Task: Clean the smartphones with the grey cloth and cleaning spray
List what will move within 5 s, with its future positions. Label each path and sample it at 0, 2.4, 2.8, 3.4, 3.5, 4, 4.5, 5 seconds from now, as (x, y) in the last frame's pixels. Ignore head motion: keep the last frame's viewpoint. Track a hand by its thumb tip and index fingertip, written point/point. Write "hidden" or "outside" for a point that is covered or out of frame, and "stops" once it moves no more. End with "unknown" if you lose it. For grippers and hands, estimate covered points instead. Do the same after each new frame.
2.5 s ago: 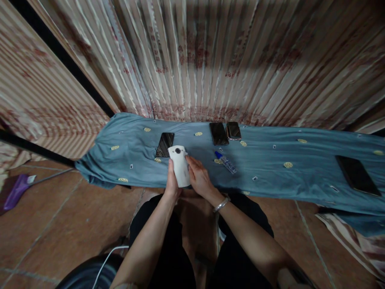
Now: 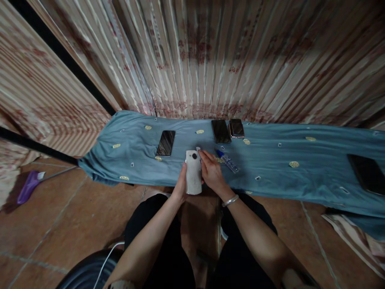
white smartphone: (193, 172) (193, 164) (197, 165) (199, 166) (199, 167) (205, 173) (199, 169) (195, 163)
grey cloth: (199, 150) (196, 180) (201, 180) (213, 176) (214, 173) (205, 154) (195, 164) (189, 179)
left hand: (185, 163)/(199, 162) (184, 158)/(194, 161) (186, 157)/(190, 157) (192, 164)/(192, 160) (193, 165)/(192, 160) (202, 171)/(199, 166) (195, 166)/(193, 163) (189, 162)/(188, 159)
right hand: (202, 161)/(197, 150) (193, 176)/(191, 168) (198, 171)/(197, 171) (206, 167)/(204, 164) (210, 163)/(207, 160) (211, 164)/(201, 154) (204, 174)/(190, 165) (200, 186)/(185, 182)

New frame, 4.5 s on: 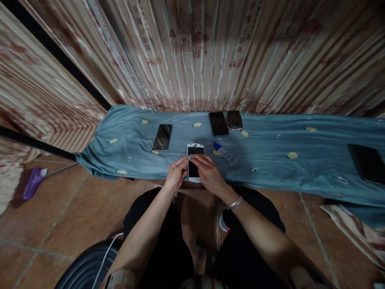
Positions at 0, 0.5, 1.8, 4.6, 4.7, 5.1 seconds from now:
white smartphone: (196, 162) (191, 156) (204, 145) (218, 122) stops
grey cloth: (191, 157) (185, 172) (217, 170) hidden (229, 141) (208, 147)
left hand: (191, 159)/(189, 157) (186, 156)/(184, 153) (196, 145)/(195, 143) (213, 128)/(211, 124) (213, 127)/(210, 123) (210, 144)/(209, 145)
right hand: (200, 167)/(186, 158) (196, 179)/(181, 176) (215, 154)/(212, 159) unknown

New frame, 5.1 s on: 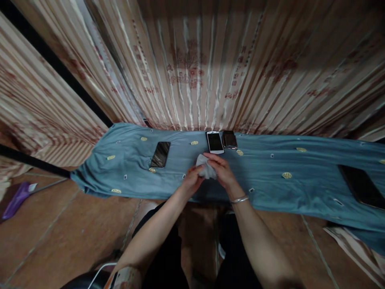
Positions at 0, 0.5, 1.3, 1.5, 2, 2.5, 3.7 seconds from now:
grey cloth: (206, 167) (193, 172) (192, 174) (189, 171) (188, 172) (188, 173) (190, 176)
clear spray bottle with blue cap: (221, 171) (220, 170) (213, 177) (207, 182) (201, 180) (201, 178) (215, 172)
left hand: (207, 164)/(206, 165) (188, 166)/(188, 168) stops
right hand: (206, 161)/(204, 155) (211, 169)/(213, 162) (211, 170)/(201, 160) (201, 176)/(197, 163) (194, 182)/(191, 172) (194, 181)/(192, 170) (194, 175)/(195, 179)

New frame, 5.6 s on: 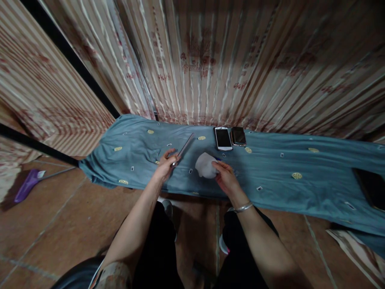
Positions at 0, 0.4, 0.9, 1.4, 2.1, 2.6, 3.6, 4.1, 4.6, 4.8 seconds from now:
large black smartphone: (182, 150) (198, 163) (204, 172) (203, 175) (203, 174) (200, 177) (199, 164) (193, 160) (197, 162) (201, 166)
grey cloth: hidden (213, 167) (221, 173) (221, 174) (206, 153) (201, 153) (194, 168) (191, 170) (198, 166) (200, 162)
left hand: (179, 158)/(175, 150) (196, 178)/(189, 157) (198, 178)/(190, 160) (191, 172)/(212, 184) (194, 172)/(210, 182) (191, 170)/(208, 178) (188, 164)/(203, 164) (179, 160)/(200, 162) (188, 163)/(200, 164) (193, 167)/(202, 165)

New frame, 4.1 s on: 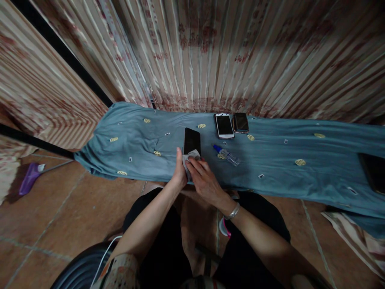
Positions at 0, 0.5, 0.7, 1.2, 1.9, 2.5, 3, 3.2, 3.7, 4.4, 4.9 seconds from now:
large black smartphone: (192, 149) (196, 152) (200, 155) (206, 160) (202, 157) (195, 150) (185, 147) (184, 147) (188, 148) (191, 151) (197, 155)
grey cloth: (191, 160) (197, 156) (199, 151) (207, 140) (207, 146) (201, 150) (194, 159) (193, 161) (188, 164) (186, 162) (192, 150)
left hand: (178, 149)/(199, 151) (187, 153)/(199, 154) (192, 156)/(202, 154) (201, 159)/(212, 163) (196, 156)/(208, 159) (188, 153)/(199, 151) (178, 149)/(190, 149) (176, 148)/(193, 149) (183, 152)/(194, 153) (180, 151)/(196, 153) (189, 154)/(197, 149)
right hand: (193, 175)/(183, 161) (200, 170)/(191, 157) (202, 164)/(194, 150) (209, 149)/(204, 135) (209, 147)/(205, 137) (203, 156)/(198, 146) (198, 167)/(191, 155) (199, 169)/(190, 157) (191, 171)/(185, 164) (189, 171)/(182, 161) (194, 158)/(189, 147)

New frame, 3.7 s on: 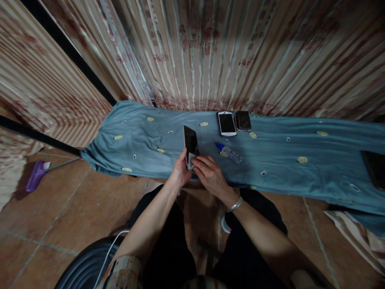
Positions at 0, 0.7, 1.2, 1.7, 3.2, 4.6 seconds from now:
large black smartphone: (191, 145) (195, 148) (200, 152) hidden (191, 146) (191, 148)
grey cloth: (191, 161) (190, 158) (195, 147) (206, 140) (196, 156) (191, 169)
right hand: (195, 167)/(188, 161) (193, 167)/(185, 157) (198, 155)/(193, 144) (210, 142)/(205, 132) (199, 156)/(196, 148) (194, 170)/(188, 164)

